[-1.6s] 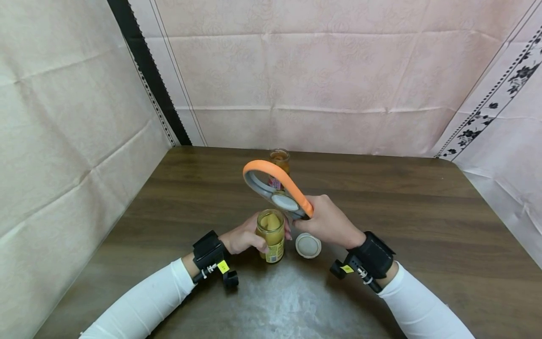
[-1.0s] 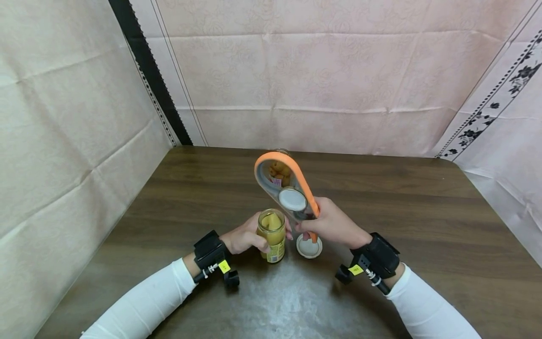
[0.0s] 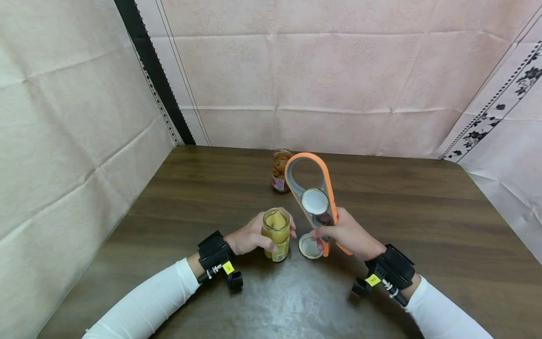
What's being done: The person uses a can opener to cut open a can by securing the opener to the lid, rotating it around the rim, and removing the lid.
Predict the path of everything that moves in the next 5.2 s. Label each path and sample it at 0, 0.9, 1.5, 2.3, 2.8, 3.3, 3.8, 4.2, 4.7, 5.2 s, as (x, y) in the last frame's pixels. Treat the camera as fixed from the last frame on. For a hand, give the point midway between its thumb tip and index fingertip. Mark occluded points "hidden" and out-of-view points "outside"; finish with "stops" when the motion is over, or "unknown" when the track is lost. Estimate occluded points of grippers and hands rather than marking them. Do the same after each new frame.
orange and gray jar opener: (315, 201) (335, 207) (344, 218) (348, 223) (348, 225) (349, 224) (353, 224) stops
glass jar of yellow fruit: (276, 234) (279, 231) (283, 225) (291, 215) (296, 209) (301, 203) (306, 197) (309, 192) (313, 186) (316, 182)
white metal jar lid: (315, 202) (334, 206) (344, 215) (348, 220) (348, 222) (349, 221) (353, 221) stops
left hand: (283, 238) (289, 233) (292, 228) (299, 216) (305, 210) (310, 203) (314, 194) (316, 186) (318, 180) (319, 175)
right hand: (311, 233) (324, 238) (333, 246) (338, 251) stops

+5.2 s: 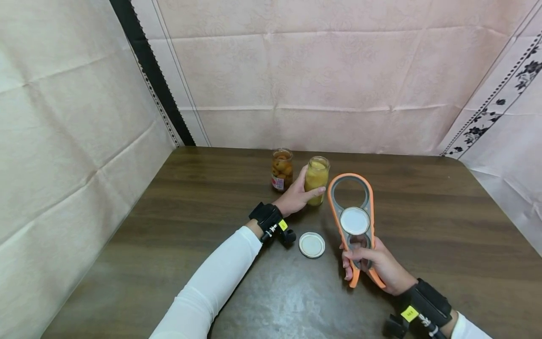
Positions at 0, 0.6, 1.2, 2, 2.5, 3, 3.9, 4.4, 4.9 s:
orange and gray jar opener: (355, 223) (353, 224) (352, 224) (352, 225) (347, 231) (343, 233) (356, 238) (360, 233) (357, 230)
glass jar of yellow fruit: (316, 181) (317, 178) (319, 175) (325, 172) stops
white metal jar lid: (355, 220) (353, 221) (352, 222) (352, 222) (346, 229) (343, 231) (354, 235) (358, 229) (355, 225)
left hand: (319, 174) (318, 173) (316, 173) (315, 179) (312, 181) (308, 184) (301, 194) (298, 198) (299, 199)
right hand: (342, 250) (341, 252) (340, 252) (341, 254) (336, 259) (337, 260) (359, 256) (362, 251) (365, 245)

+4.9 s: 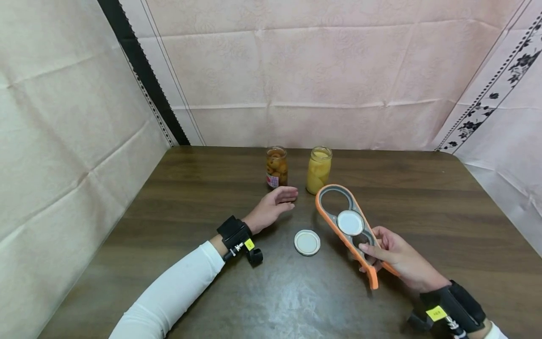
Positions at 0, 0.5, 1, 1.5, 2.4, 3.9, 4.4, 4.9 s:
orange and gray jar opener: (351, 227) (355, 221) (353, 227) (350, 226) (344, 232) (379, 200) (387, 191) (378, 207)
white metal jar lid: (350, 222) (354, 214) (351, 221) (349, 220) (343, 226) (341, 238) stops
right hand: (359, 242) (362, 233) (363, 232) (365, 242) (357, 250) (386, 229) (398, 215) (396, 222)

